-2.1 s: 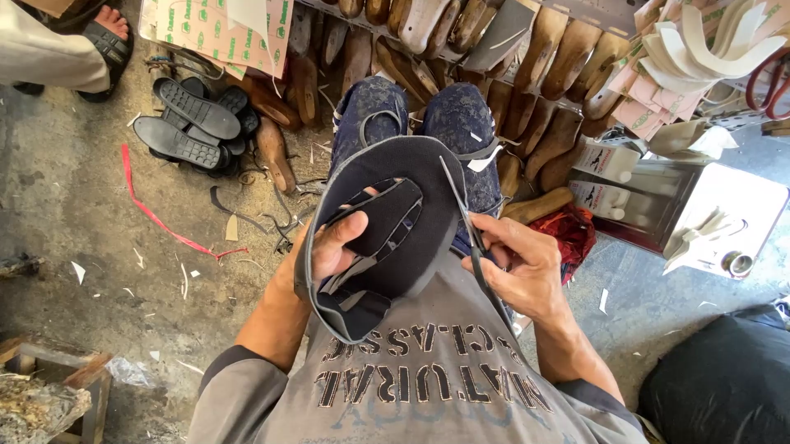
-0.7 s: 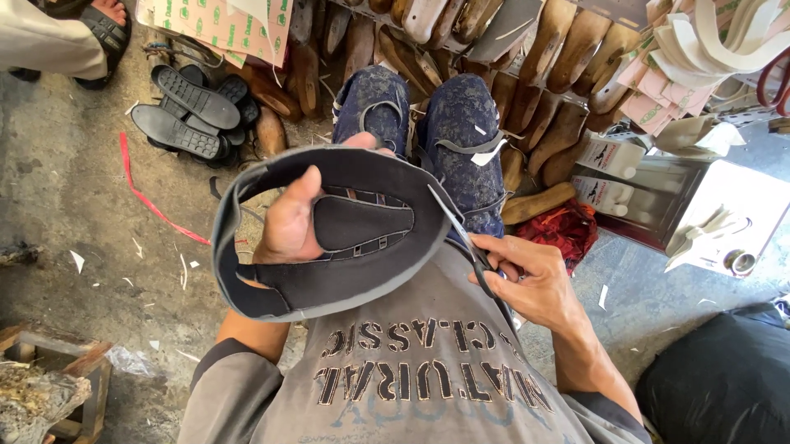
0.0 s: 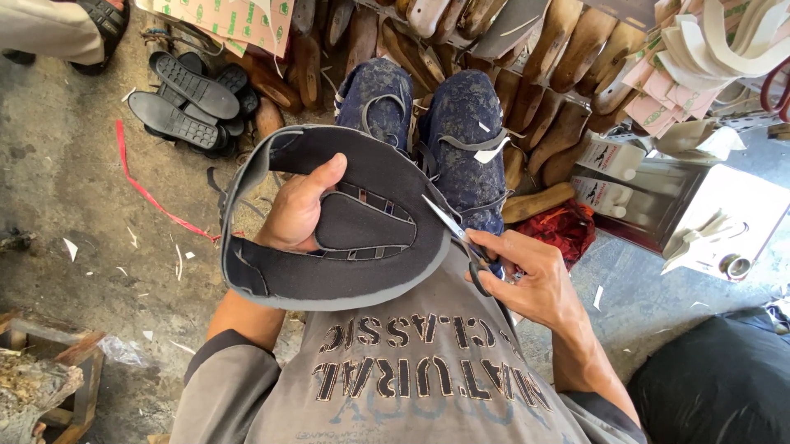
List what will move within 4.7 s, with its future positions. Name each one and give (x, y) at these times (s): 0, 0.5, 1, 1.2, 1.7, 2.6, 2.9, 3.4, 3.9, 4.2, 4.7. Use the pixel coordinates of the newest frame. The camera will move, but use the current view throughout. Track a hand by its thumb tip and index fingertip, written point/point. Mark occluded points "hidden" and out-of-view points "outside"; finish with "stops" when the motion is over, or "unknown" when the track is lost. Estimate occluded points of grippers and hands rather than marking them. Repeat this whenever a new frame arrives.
black shoe upper with grey edge: (339, 220) (305, 198) (331, 186) (351, 181) (355, 155) (348, 157) (350, 162) (351, 161) (371, 164) (395, 169) (360, 203)
left hand: (337, 174)/(360, 163) (301, 139)/(318, 132) (355, 141)/(370, 130) (387, 142)/(398, 140) (411, 186)/(388, 189) (401, 198)/(399, 202) (400, 200)/(399, 208) (402, 194)/(395, 203) (299, 171)/(323, 190) (331, 166)/(353, 168) (379, 175)/(385, 162)
right hand: (476, 269)/(468, 235) (481, 256)/(481, 225) (479, 257)/(475, 251) (451, 218)/(468, 160) (410, 188)/(421, 170) (418, 196)/(407, 186) (415, 193)/(411, 187) (406, 193)/(405, 174) (423, 151)/(409, 147) (429, 157)/(416, 156) (422, 173)/(413, 174)

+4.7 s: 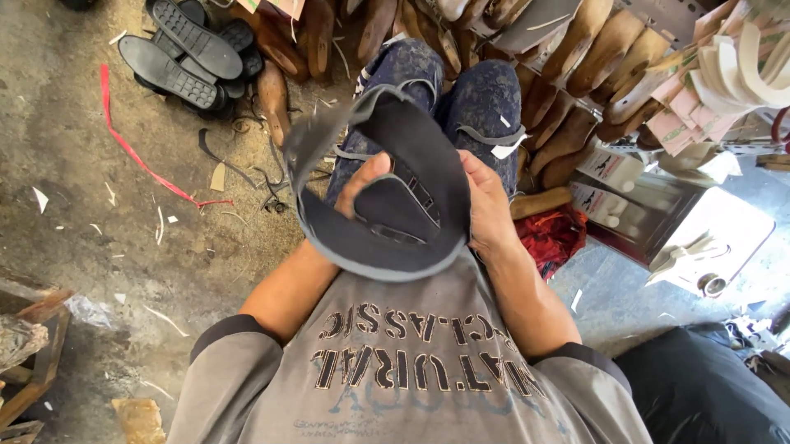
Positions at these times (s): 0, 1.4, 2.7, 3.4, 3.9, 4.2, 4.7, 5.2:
black shoe upper with grey edge: (380, 185) (343, 178) (353, 207) (359, 226) (368, 227) (368, 228) (374, 226) (357, 198)
black-handled scissors: hidden (476, 236) (471, 237) (472, 241) (465, 233) (462, 230) (452, 220) (475, 229)
left hand: (407, 158)/(412, 145) (368, 147)/(369, 121) (378, 186)/(391, 183) (385, 167)/(401, 175) (401, 141)/(410, 180) (388, 149)/(405, 178) (364, 156)/(395, 165) (356, 103)/(379, 114)
right hand: (449, 162)/(439, 162) (487, 268)/(485, 233) (480, 262)/(475, 232) (483, 270)/(474, 239) (475, 260)/(469, 229) (476, 256)/(469, 228) (456, 251)/(456, 216) (484, 253)/(486, 241)

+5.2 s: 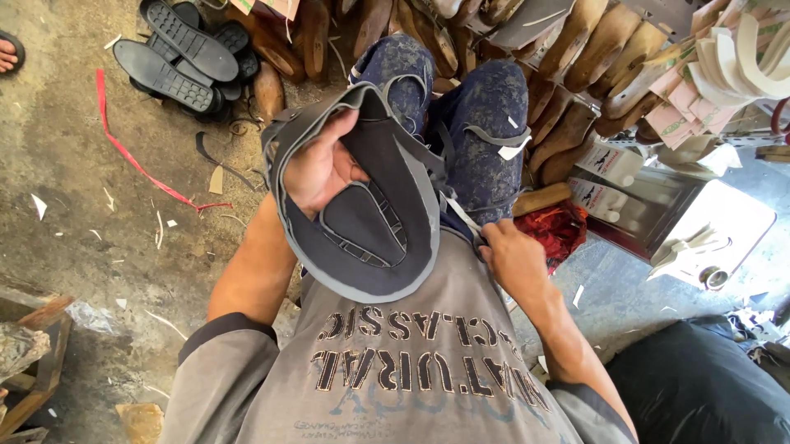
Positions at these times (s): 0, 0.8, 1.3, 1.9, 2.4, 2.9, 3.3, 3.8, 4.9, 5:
black shoe upper with grey edge: (355, 200) (380, 146) (379, 143) (378, 142) (380, 143) (380, 142) (382, 142) (386, 236) (397, 234) (394, 228)
black-handled scissors: (474, 228) (464, 217) (455, 208) (455, 208) (455, 208) (455, 208) (455, 208) hidden (475, 219) (490, 223)
left hand: (352, 105)/(375, 116) (415, 125)/(401, 117) (422, 120)/(425, 114) (413, 113)/(415, 115) (416, 116)/(420, 119) (422, 110)/(419, 118) (413, 103)/(419, 110) (354, 136)/(373, 119) (352, 138)/(386, 156) (348, 142)/(378, 149)
right hand: (483, 252)/(486, 240) (421, 140)/(436, 118) (429, 121)/(438, 99) (426, 119)/(424, 113) (425, 110)/(425, 109) (424, 107)/(421, 110) (443, 102)/(439, 105) (425, 168)/(416, 170) (478, 249)/(489, 233) (496, 253)/(500, 227)

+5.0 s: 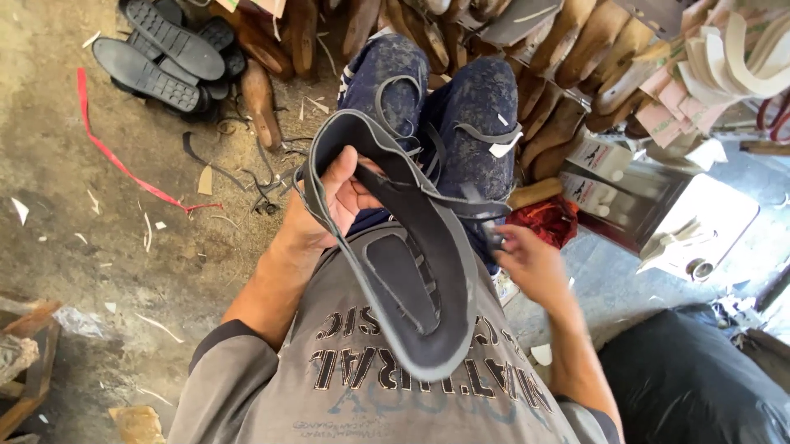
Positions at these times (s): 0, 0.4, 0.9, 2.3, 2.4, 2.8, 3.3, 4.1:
black shoe upper with grey edge: (395, 241) (389, 214) (387, 220) (401, 235) (398, 233) (401, 228) stops
black-handled scissors: (486, 227) (485, 243) (467, 226) (455, 220) (455, 223) (457, 221) (452, 214) (458, 213)
left hand: (347, 155)/(378, 162) (341, 149)/(358, 159) (342, 162)/(358, 177) (380, 180)/(399, 196) (354, 246)/(360, 113) (345, 177)/(374, 169) (349, 172)/(377, 164) (392, 179)/(393, 146)
right hand: (493, 257)/(497, 232) (497, 284)/(495, 250) (476, 259)/(480, 228) (467, 247)/(461, 220) (468, 251)/(462, 225) (469, 251)/(466, 224) stops

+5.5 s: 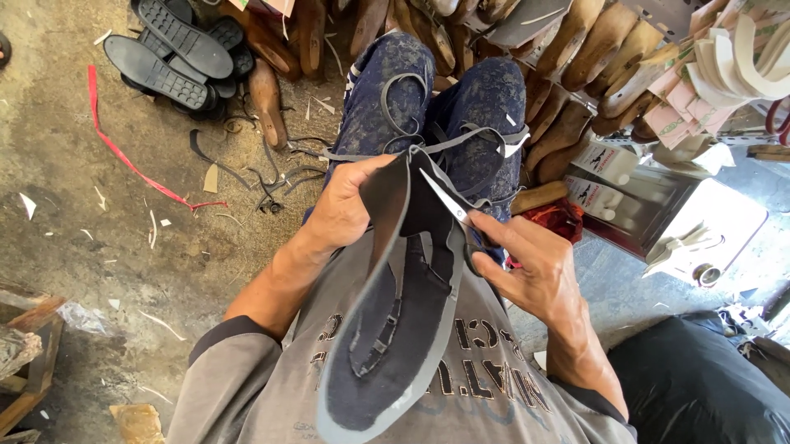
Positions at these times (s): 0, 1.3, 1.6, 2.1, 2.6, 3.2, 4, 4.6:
black shoe upper with grey edge: (397, 284) (417, 273) (436, 271) (368, 260) (454, 240) hidden hidden hidden
left hand: (410, 176)/(424, 187) (418, 190)/(437, 207) (419, 195)/(431, 217) (369, 162)/(385, 155) (479, 188)/(491, 115) (412, 134)/(415, 110) (415, 125)/(420, 105) (404, 124)/(413, 102)
right hand: (476, 252)/(471, 223) (481, 249)/(477, 219) (482, 244)/(478, 216) (477, 236)/(473, 219) (563, 203)/(538, 181) outside outside outside

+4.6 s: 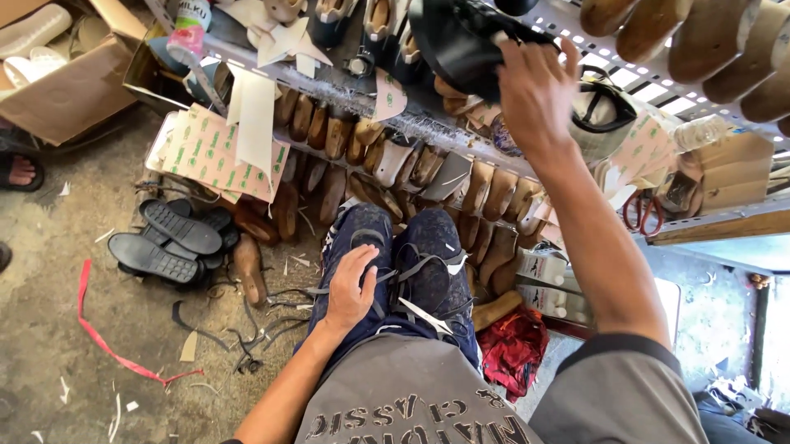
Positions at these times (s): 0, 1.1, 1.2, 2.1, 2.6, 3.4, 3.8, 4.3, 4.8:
black shoe upper with grey edge: (469, 43) (344, 275) (336, 284) (334, 287) (334, 290) (327, 288) (312, 280) (308, 282) (325, 279)
left hand: (373, 267)/(377, 251) (373, 300)/(372, 295) (380, 312)/(382, 307) (376, 323)/(380, 323) (377, 316)/(378, 325) (367, 288)/(360, 283) (352, 278)/(343, 274) (354, 272)/(350, 274) (374, 279)/(367, 295)
right hand: (505, 59)/(500, 42) (384, 305)/(382, 292) (388, 299)/(380, 296) (383, 318)/(381, 306) (386, 316)/(381, 307) (423, 305)/(415, 300) (457, 348)/(449, 328) (444, 339)/(440, 311) (444, 334)/(441, 309)

